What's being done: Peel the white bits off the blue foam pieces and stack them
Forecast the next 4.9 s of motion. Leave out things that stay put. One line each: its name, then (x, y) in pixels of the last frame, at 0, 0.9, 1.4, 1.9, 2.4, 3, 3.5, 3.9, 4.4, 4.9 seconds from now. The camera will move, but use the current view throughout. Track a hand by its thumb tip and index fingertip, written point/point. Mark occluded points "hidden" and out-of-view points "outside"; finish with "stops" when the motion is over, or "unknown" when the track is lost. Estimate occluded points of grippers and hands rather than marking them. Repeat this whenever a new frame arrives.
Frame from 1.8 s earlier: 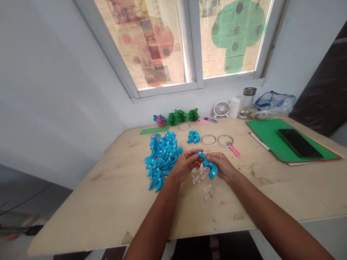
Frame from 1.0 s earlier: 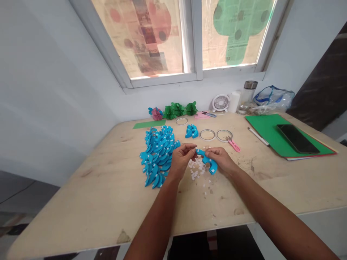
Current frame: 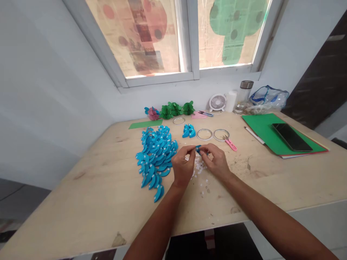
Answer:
blue curved foam piece: (198, 149) (200, 148) (200, 149) (200, 149) (201, 150) (200, 150) (205, 155) (205, 160) stops
right hand: (202, 153)/(198, 152) (202, 152)/(201, 153) (202, 152)/(201, 153) (202, 152)/(201, 153) (203, 153)/(202, 154) (204, 153)/(203, 154) (211, 146)/(208, 147) (202, 153)/(200, 145) (205, 149)/(202, 149) (205, 150)/(205, 150)

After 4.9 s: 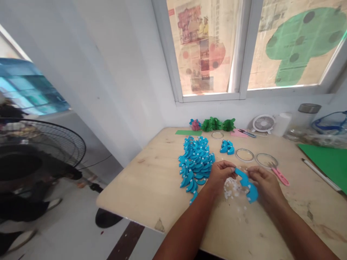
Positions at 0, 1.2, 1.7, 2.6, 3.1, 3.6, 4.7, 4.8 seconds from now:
blue curved foam piece: (247, 185) (250, 171) (252, 169) (250, 164) (247, 166) (240, 166) (241, 163) (241, 163)
right hand: (248, 172)/(246, 172) (250, 171)/(247, 170) (251, 170)/(249, 169) (254, 165)/(248, 164) (251, 167)/(244, 162) (244, 173)/(238, 165) stops

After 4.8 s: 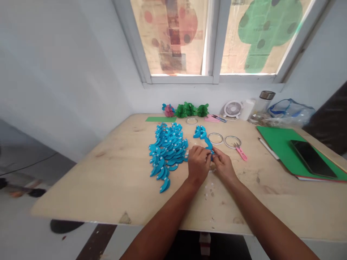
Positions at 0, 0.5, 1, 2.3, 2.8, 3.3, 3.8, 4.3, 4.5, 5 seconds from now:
left hand: (211, 155)/(212, 155) (210, 155)/(211, 157) (210, 156)/(211, 155) (203, 153)/(205, 154) (213, 156)/(210, 154) (212, 157)/(213, 150) stops

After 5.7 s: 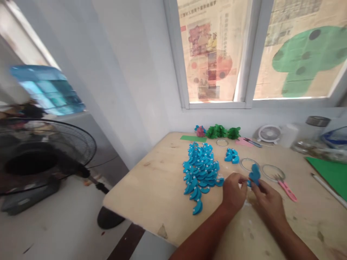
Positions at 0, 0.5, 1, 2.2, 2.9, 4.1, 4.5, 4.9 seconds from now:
left hand: (244, 184)/(249, 182) (136, 138)/(124, 128) (105, 118)/(93, 108) (181, 158)/(177, 155) (174, 159)/(173, 158) (243, 183)/(245, 184) stops

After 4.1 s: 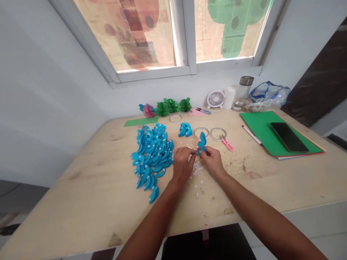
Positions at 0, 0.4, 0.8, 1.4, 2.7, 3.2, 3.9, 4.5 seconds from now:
blue curved foam piece: (202, 144) (202, 144) (202, 144) (201, 144) (197, 148) (194, 151) (192, 151) (192, 153)
left hand: (195, 154)/(196, 154) (195, 155)/(195, 156) (195, 155)/(196, 156) (194, 154)/(195, 155) (188, 150)/(190, 145) (191, 152)/(192, 152) stops
right hand: (199, 151)/(197, 152) (199, 151)/(197, 154) (199, 151)/(197, 153) (198, 151)/(196, 154) (194, 156)/(195, 159) (193, 159)/(197, 164) (192, 156)/(193, 163) (196, 153)/(196, 160)

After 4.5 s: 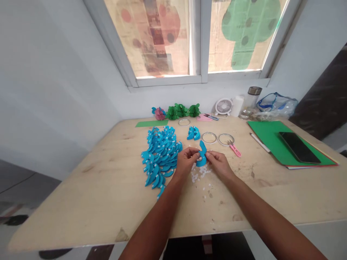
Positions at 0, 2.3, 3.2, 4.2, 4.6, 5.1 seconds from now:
blue curved foam piece: (202, 155) (205, 158) (206, 162) (210, 165) (208, 168) (207, 163)
blue curved foam piece: hidden (141, 160) (200, 161) (194, 177) (196, 185) (189, 176)
left hand: (201, 154)/(200, 153) (139, 170)/(142, 169) (198, 169)/(198, 170) (195, 168)/(197, 169) (198, 176)/(196, 177) (188, 175)/(184, 174)
right hand: (206, 154)/(205, 162) (208, 157)/(207, 161) (208, 156)/(201, 153) (210, 159)/(208, 164) (208, 162)/(205, 167) (210, 157)/(205, 161)

